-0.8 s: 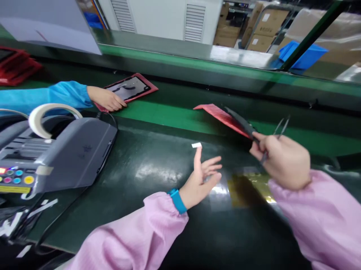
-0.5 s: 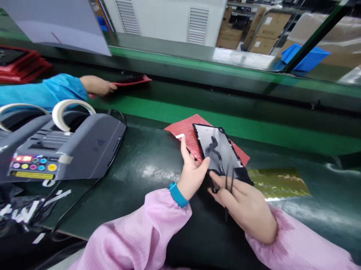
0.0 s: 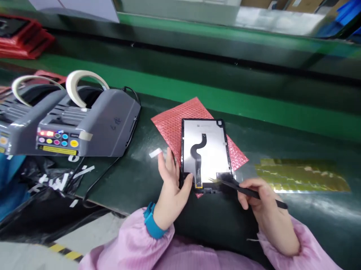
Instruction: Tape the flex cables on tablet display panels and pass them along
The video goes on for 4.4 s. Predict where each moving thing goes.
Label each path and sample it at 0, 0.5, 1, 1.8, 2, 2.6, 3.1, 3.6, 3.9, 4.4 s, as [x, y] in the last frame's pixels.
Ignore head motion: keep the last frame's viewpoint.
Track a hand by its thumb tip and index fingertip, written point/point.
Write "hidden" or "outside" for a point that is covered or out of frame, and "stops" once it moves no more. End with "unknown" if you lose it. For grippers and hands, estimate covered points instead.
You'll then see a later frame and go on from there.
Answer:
black tweezers: [253, 194] [233, 207] [230, 208] [228, 209] [228, 209] [249, 200] [248, 189] [224, 154] [209, 144] [207, 141]
small white tape strip: [155, 153] [174, 204] [176, 214] [180, 223] [189, 226] [194, 195] [206, 202] [201, 172] [190, 159] [191, 153]
left hand: [188, 175]/[158, 151] [186, 200]/[184, 183] [187, 202]/[191, 181] [190, 205]/[193, 181] [193, 208]/[195, 183] [189, 217]/[200, 196] [194, 228]/[208, 212] [182, 203]/[198, 194] [189, 192]/[198, 186] [194, 184]/[198, 174]
right hand: [259, 187]/[240, 189] [223, 199]/[222, 202] [218, 202]/[218, 203] [216, 204]/[216, 202] [216, 203]/[217, 202] [240, 203]/[234, 197] [217, 203]/[242, 204] [202, 172]/[226, 162] [188, 155]/[209, 147] [187, 153]/[206, 143]

